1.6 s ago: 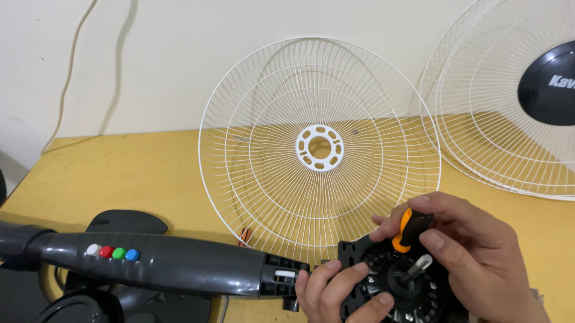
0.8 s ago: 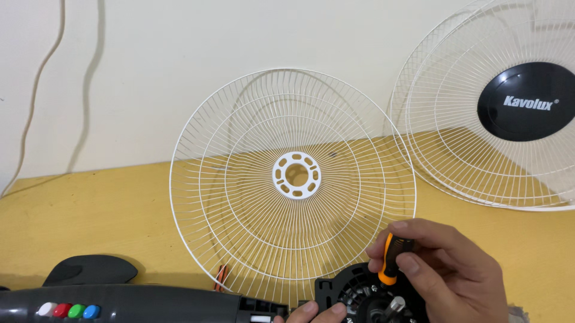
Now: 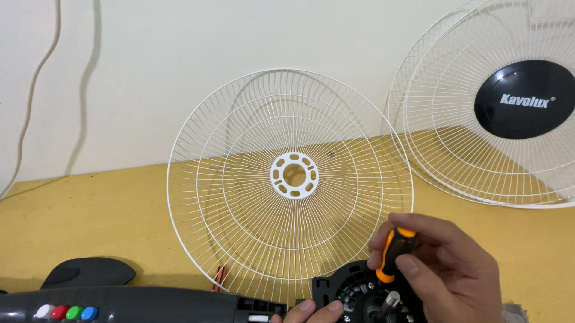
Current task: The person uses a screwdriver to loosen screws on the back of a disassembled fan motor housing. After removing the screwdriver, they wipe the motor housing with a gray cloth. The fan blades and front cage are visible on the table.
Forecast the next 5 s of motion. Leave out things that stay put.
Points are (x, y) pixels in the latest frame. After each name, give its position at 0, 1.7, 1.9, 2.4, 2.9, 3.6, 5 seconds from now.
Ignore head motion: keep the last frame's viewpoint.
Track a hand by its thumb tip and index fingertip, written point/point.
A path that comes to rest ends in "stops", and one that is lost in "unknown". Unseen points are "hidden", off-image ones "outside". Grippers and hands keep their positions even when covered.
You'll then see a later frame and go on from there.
orange and black screwdriver: (394, 254) (405, 254) (400, 262) (403, 254) (401, 251) (406, 254) (407, 253)
black fan motor housing: (370, 299) (382, 299) (380, 303) (383, 302) stops
left hand: (356, 314)/(342, 298) outside/(353, 315) (365, 319)/(347, 305) (368, 319)/(362, 315) (367, 321)/(362, 315) (371, 319)/(365, 316) outside/(369, 316)
right hand: (409, 258)/(402, 214) (429, 250)/(386, 248) (418, 262)/(380, 254) (412, 281)/(375, 267) (415, 267)/(379, 240) (406, 259)/(399, 234) (419, 261)/(386, 257)

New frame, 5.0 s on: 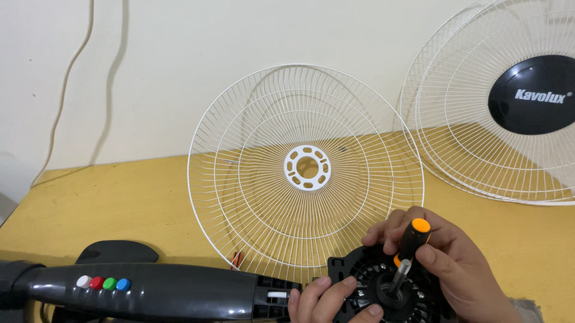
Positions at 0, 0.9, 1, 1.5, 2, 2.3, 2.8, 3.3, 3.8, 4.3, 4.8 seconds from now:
orange and black screwdriver: (412, 240) (409, 246) (412, 242) (410, 252) (410, 249) (411, 245) (413, 250) (417, 242) (410, 239) (409, 238) (409, 247)
right hand: (424, 248)/(392, 246) (425, 251)/(390, 249) (424, 250)/(390, 244) (426, 253)/(391, 254) (422, 258)/(389, 249) (427, 253)/(389, 251) (409, 265)/(390, 248) (409, 256)/(392, 251) (427, 244)/(386, 234) (420, 239)/(391, 239) (419, 248)/(388, 249)

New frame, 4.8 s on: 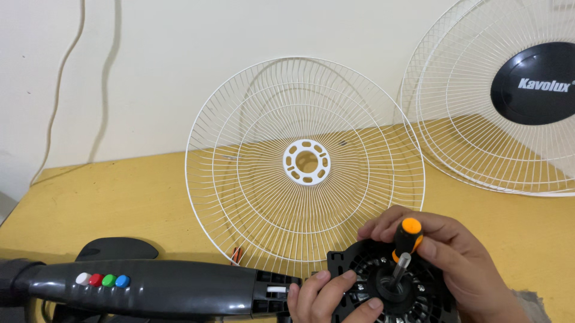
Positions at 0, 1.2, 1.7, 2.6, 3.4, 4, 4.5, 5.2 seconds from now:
orange and black screwdriver: (406, 240) (413, 232) (410, 234) (412, 223) (405, 223) (417, 219) (405, 219) (396, 216)
black fan motor housing: (392, 284) (391, 283) (389, 284) (389, 284) (388, 282) (387, 283) (376, 281) (367, 285)
left hand: (382, 306)/(374, 298) (382, 307)/(373, 297) (382, 306)/(372, 296) (383, 310)/(370, 289) outside/(370, 285) outside/(368, 285) outside/(356, 284) outside/(352, 285)
right hand: (417, 241)/(386, 242) (411, 246)/(386, 247) (407, 240)/(387, 237) (402, 237)/(395, 224) (423, 222)/(387, 220) (417, 228)/(405, 211) (413, 222)/(400, 191) (405, 224)/(441, 212)

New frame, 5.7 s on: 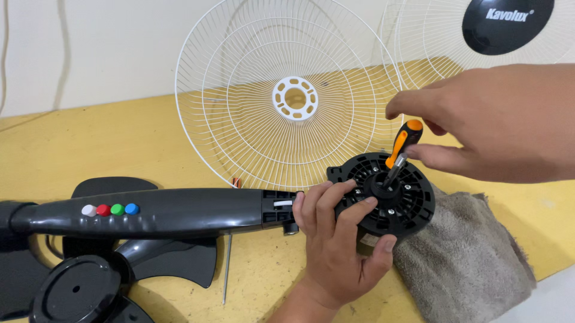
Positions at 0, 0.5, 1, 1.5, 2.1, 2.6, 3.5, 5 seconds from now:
orange and black screwdriver: (403, 144) (408, 142) (406, 143) (399, 147) (403, 149) (405, 148) (416, 150) (410, 147)
right hand: (415, 149)/(414, 122) (423, 142)/(412, 121) (418, 142)/(423, 124) (405, 148)/(430, 134) (410, 142)/(430, 133) (406, 140)/(421, 121) (411, 142)/(418, 128) (419, 155)/(424, 144)

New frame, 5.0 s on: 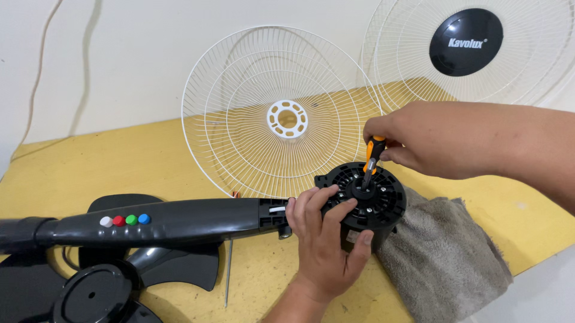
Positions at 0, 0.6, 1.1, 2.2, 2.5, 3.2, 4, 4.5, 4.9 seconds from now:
orange and black screwdriver: (374, 152) (375, 152) (451, 93) (437, 191) stops
gray cloth: (444, 257) (444, 257) (444, 257) (451, 257) (458, 246) (380, 223) (404, 230) (400, 232) (453, 244)
black fan motor housing: (362, 202) (362, 204) (362, 202) (367, 209) (372, 208) (354, 206) (376, 214) (370, 213) (382, 210)
left hand: (370, 233)/(351, 201) (376, 238)/(354, 203) (380, 240)/(350, 205) (381, 242)/(353, 206) (385, 243)/(356, 206) (364, 242)/(359, 206) (391, 250)/(364, 212) (379, 247)/(363, 209) (364, 243)/(344, 200)
right hand: (388, 160)/(393, 152) (371, 162)/(364, 150) (442, 96)/(437, 95) (410, 232)/(416, 217) (499, 229)/(490, 214) (393, 219)/(392, 199) (438, 230)/(427, 219) (404, 236)/(413, 206) (463, 248)/(482, 219)

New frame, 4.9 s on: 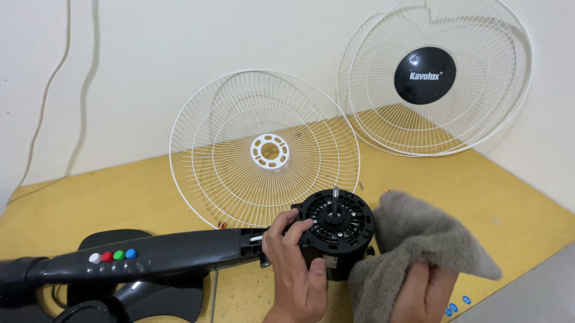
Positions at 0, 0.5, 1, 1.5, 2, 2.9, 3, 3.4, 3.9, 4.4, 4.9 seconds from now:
gray cloth: (413, 251) (396, 252) (285, 262) (262, 266) (311, 260) (306, 273) (309, 272) (307, 275) (313, 268) (338, 237) (346, 252)
black fan motor housing: (336, 228) (338, 231) (344, 227) (338, 227) (352, 236) (349, 233) (348, 232) (347, 234) (350, 232) (355, 235) (355, 232)
left hand: (319, 258)/(306, 220) (327, 253)/(305, 214) (265, 238)/(283, 223) (198, 220)/(228, 211) (322, 215)/(312, 194) (311, 195)/(293, 197) (305, 181)/(293, 182) (313, 186)/(297, 195) (322, 179)/(308, 193) (334, 232)/(321, 213) (344, 225)/(319, 199)
right hand: (415, 255)/(431, 228) (406, 268)/(407, 250) (309, 268)/(306, 241) (340, 219)/(343, 198) (351, 219)/(345, 199) (373, 227)/(363, 195) stops

